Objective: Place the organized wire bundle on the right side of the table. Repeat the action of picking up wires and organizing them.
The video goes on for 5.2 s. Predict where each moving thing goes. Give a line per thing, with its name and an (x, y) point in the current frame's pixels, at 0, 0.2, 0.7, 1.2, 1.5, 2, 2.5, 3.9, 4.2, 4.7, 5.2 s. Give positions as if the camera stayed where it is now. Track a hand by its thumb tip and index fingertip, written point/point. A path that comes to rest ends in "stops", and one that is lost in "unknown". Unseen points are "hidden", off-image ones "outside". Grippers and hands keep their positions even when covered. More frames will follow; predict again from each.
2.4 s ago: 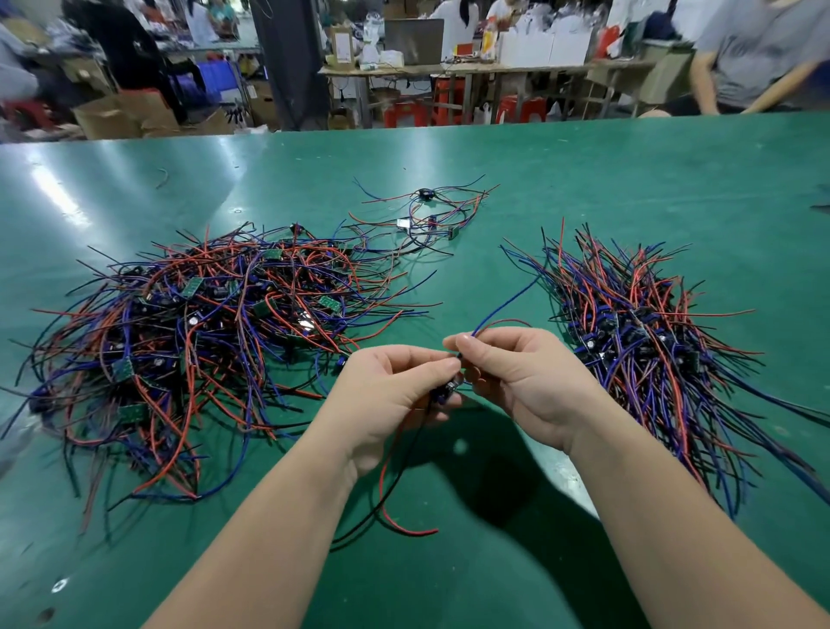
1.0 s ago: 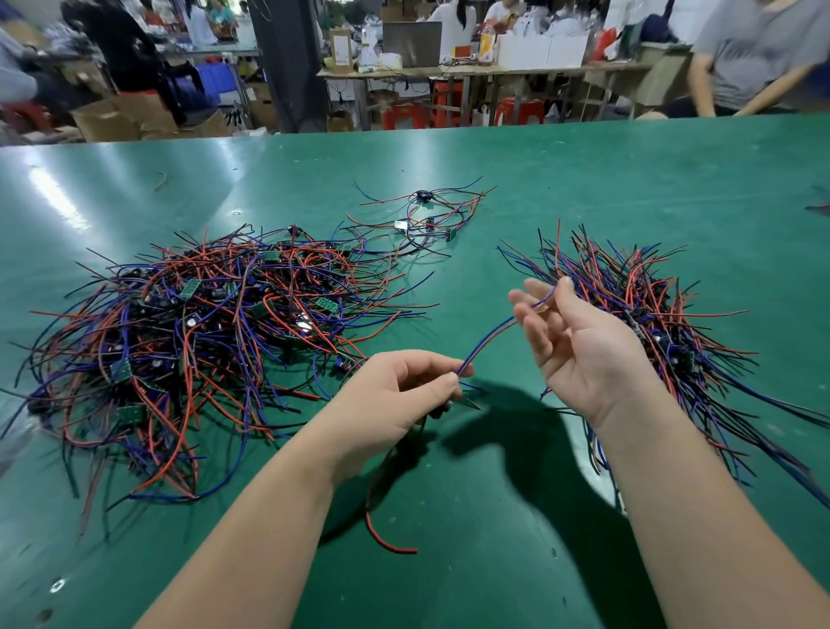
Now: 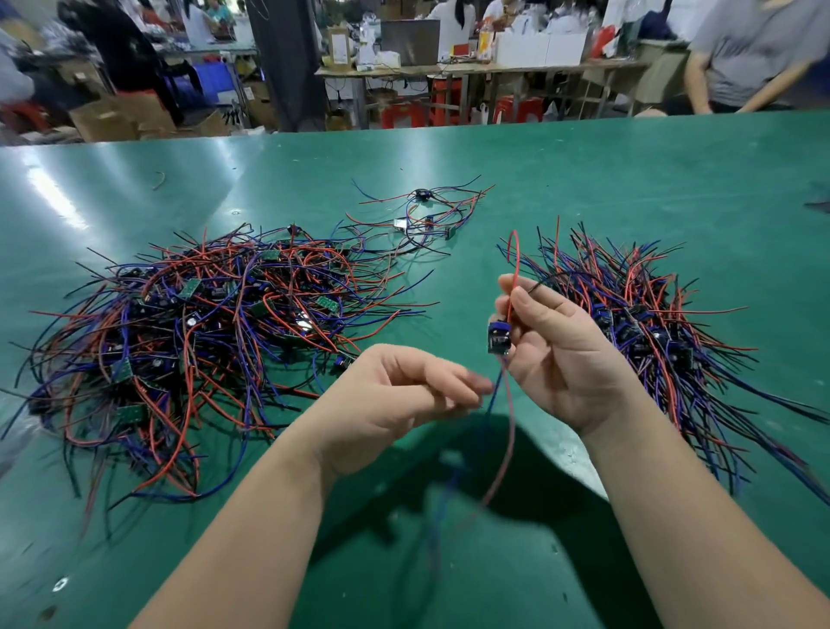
small circuit module with red, black and blue wires: (499, 338) (469, 366) (463, 376) (465, 397) (476, 410) (469, 414) (470, 435) (635, 330) hidden hidden hidden
small circuit module with red, black and blue wires: hidden hidden hidden hidden hidden hidden hidden hidden hidden (408, 332) (539, 294)
left hand: (453, 406)/(475, 402) (479, 371)/(474, 374) (473, 374)/(465, 374) (475, 395)/(465, 397) (484, 414)/(473, 415) (479, 417)/(467, 418) (485, 428)/(476, 431) (400, 359)/(394, 334) (371, 349)/(366, 335) (374, 291)/(388, 289) (373, 304)/(380, 280)
right hand: (510, 301)/(504, 284) (481, 327)/(469, 293) (452, 336)/(451, 346) (481, 331)/(475, 324) (529, 298)/(523, 295) (546, 291)/(540, 293) (553, 273)/(549, 287) (640, 318)/(634, 313) (581, 288)/(571, 276) (404, 388)/(399, 338) (519, 276)/(500, 274)

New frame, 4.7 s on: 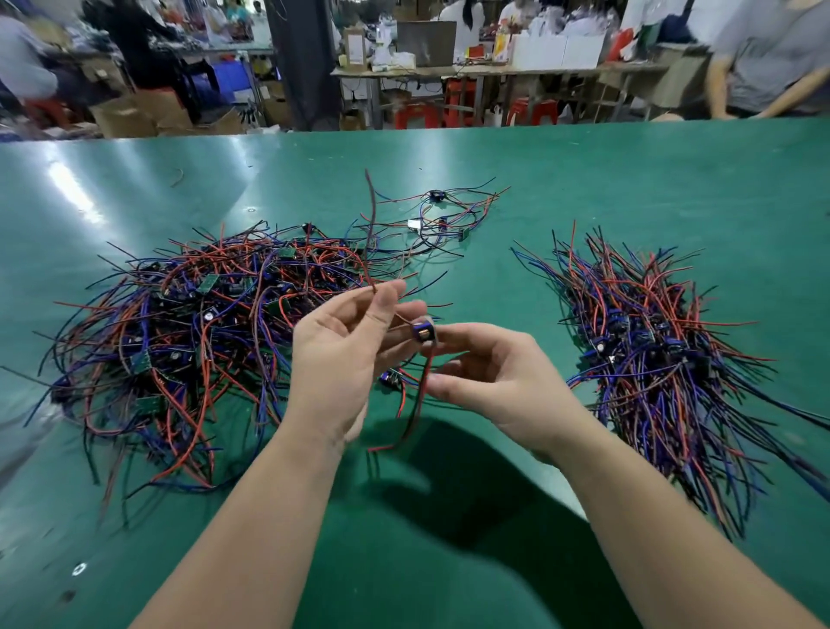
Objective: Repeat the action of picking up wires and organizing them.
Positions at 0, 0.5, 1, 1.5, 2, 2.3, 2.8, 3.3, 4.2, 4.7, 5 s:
small circuit module with red, black and blue wires: (424, 332) (557, 297) (499, 353) (473, 350) (463, 347) (463, 341) (456, 358) (460, 368) (453, 331) (466, 343) (489, 333)
left hand: (392, 290)/(405, 288) (389, 303)/(396, 280) (378, 316)/(384, 300) (457, 332)/(472, 342) (476, 350)/(486, 349) (468, 339)/(474, 345) (468, 349)/(471, 362) (468, 367)/(465, 371) (445, 336)/(462, 343) (464, 353)/(468, 359) (485, 392)/(525, 440)
right hand: (418, 387)/(414, 338) (537, 279)/(517, 276) (494, 336)/(481, 323) (484, 339)/(480, 335) (467, 334)/(495, 312) (488, 312)/(496, 316) (568, 269)/(560, 280) (588, 265)/(584, 277) (493, 322)/(500, 318) (475, 339)/(460, 316) (497, 309)/(501, 311)

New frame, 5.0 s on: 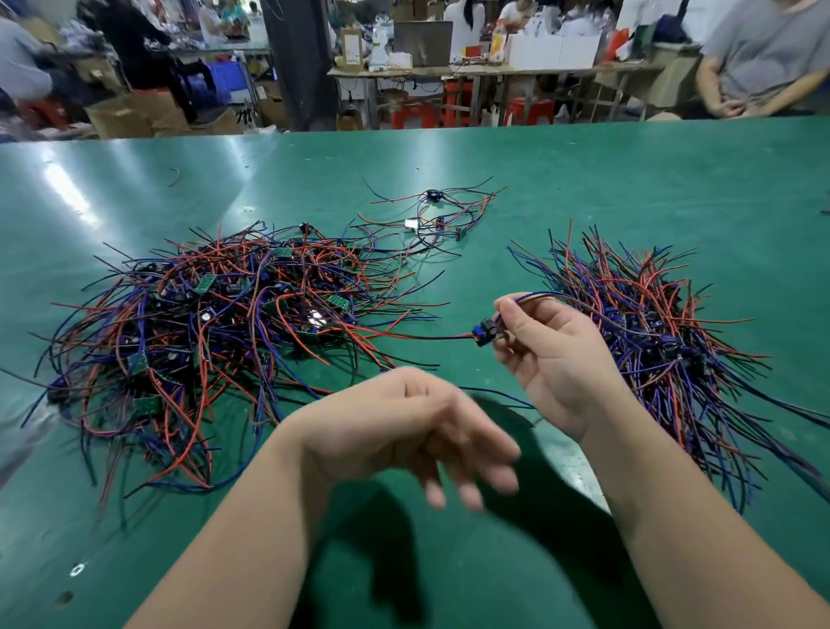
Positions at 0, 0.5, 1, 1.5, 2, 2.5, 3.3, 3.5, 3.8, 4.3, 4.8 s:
small circuit module with red, black and blue wires: (486, 332) (554, 375) (490, 376) (472, 373) (472, 388) (478, 401) (476, 336) (595, 273) (635, 321) hidden hidden
small circuit module with red, black and blue wires: (387, 378) (387, 378) (387, 378) (387, 378) (387, 378) (387, 378) (387, 378) (387, 378) (411, 384) (447, 344) (486, 321)
left hand: (483, 390)/(522, 437) (407, 305)/(431, 331) (501, 374)/(505, 398) (489, 364)/(484, 385) (490, 385)/(480, 405) (498, 403)/(485, 417) (451, 354)/(474, 351) (455, 378)/(464, 357) (438, 375)/(435, 373) (409, 298)/(411, 305) (434, 307)/(454, 330)
right hand: (494, 307)/(498, 310) (533, 322)/(517, 323) (492, 335)/(482, 339) (576, 269)/(570, 276) (574, 277)/(573, 277) (591, 278)/(584, 292) (459, 340)/(462, 321) (578, 273)/(594, 242) (623, 304)/(631, 285) (428, 370)/(426, 332) (492, 314)/(473, 319)

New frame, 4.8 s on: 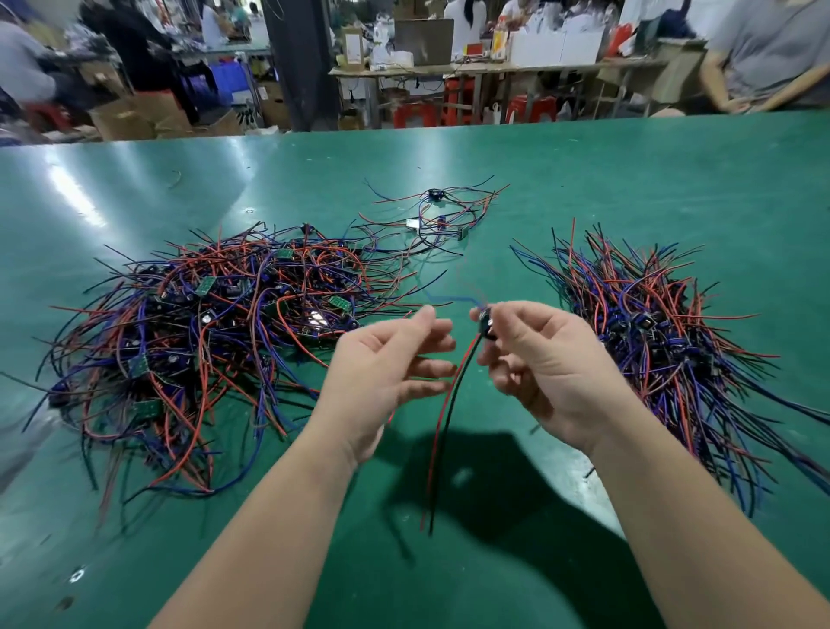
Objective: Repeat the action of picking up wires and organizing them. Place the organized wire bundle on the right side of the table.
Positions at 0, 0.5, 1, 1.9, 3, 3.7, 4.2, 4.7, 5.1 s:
small circuit module with red, black and blue wires: (488, 324) (452, 373) (463, 381) (500, 418) (519, 341) (484, 404) (481, 421) (457, 340) (625, 253)
left hand: (436, 309)/(456, 332) (452, 344)/(477, 354) (465, 360)/(488, 365) (508, 420)/(511, 418) (434, 342)/(468, 318) (495, 393)/(492, 401) (491, 419)/(484, 424) (453, 355)/(463, 341) (378, 337)/(390, 325)
right hand: (494, 316)/(475, 321) (464, 332)/(451, 351) (475, 338)/(474, 342) (585, 274)/(575, 286) (517, 304)/(500, 298) (479, 332)/(484, 339) (542, 284)/(535, 287) (454, 354)/(457, 337) (621, 253)/(629, 251)

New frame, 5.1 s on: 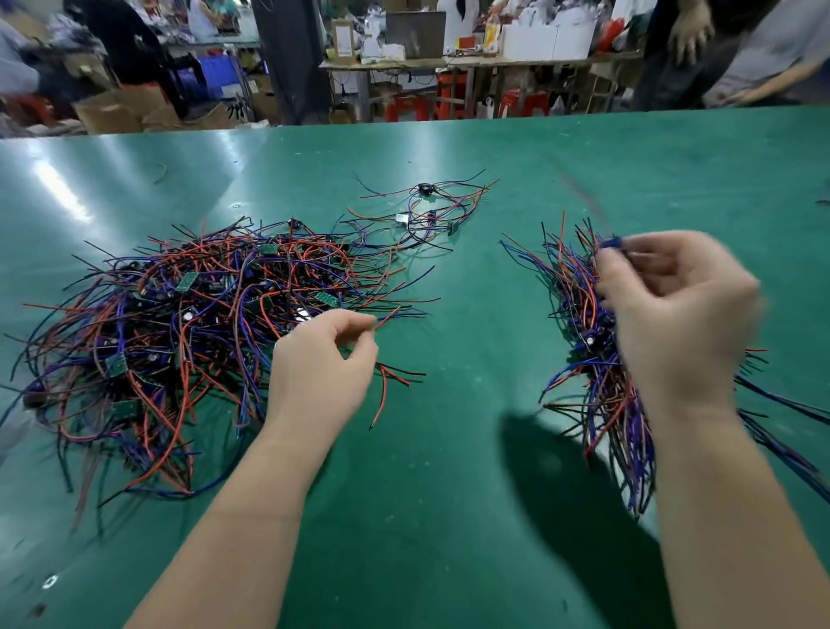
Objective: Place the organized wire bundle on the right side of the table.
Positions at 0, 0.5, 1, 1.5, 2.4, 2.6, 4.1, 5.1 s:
small circuit module with red, black and blue wires: hidden (331, 348) (460, 351) (502, 329) (452, 356) (448, 356) (441, 365) (429, 315)
left hand: (364, 334)/(375, 321) (335, 348)/(349, 348) (457, 350)/(479, 336) (431, 310)/(467, 369) (462, 358)/(463, 355) (458, 360)/(454, 356) (439, 372)/(444, 367) (433, 323)/(420, 310)
right hand: (607, 247)/(616, 244) (569, 292)/(558, 278) (424, 368)/(408, 306) (508, 281)/(510, 295) (448, 341)/(460, 337) (455, 338)/(457, 339) (543, 271)/(527, 276) (449, 354)/(445, 320)

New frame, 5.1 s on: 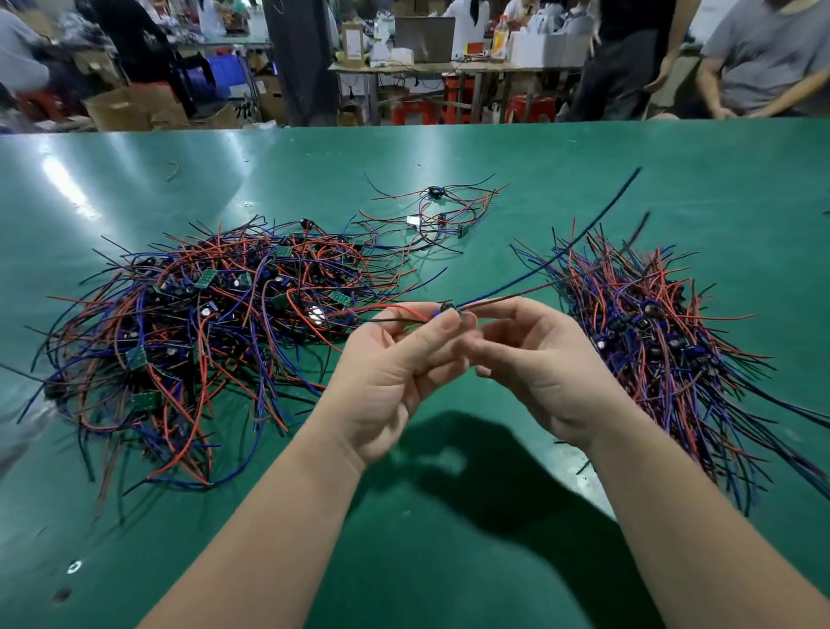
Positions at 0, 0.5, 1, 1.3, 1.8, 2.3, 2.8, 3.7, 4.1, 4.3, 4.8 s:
small circuit module with red, black and blue wires: (447, 314) (517, 331) (482, 390) (467, 412) (458, 392) (475, 331) (638, 325) hidden hidden hidden hidden
small circuit module with red, black and blue wires: hidden hidden hidden hidden hidden hidden hidden (491, 304) (489, 301) (483, 324) (473, 354)
left hand: (454, 322)/(439, 309) (474, 383)/(506, 340) (489, 381)/(487, 383) (487, 413)/(474, 402) (476, 378)/(463, 382) (429, 309)/(450, 337) (380, 365)/(355, 331) (452, 340)/(469, 322) (323, 324)/(319, 278) (454, 348)/(437, 275) (488, 368)/(503, 339)
right hand: (466, 352)/(462, 319) (521, 295)/(505, 293) (470, 342)/(479, 347) (544, 277)/(552, 285) (590, 257)/(553, 267) (455, 338)/(460, 329) (637, 322)/(649, 342) (496, 310)/(471, 344) (540, 295)/(526, 348) (538, 302)/(534, 359) (530, 289)/(522, 359)

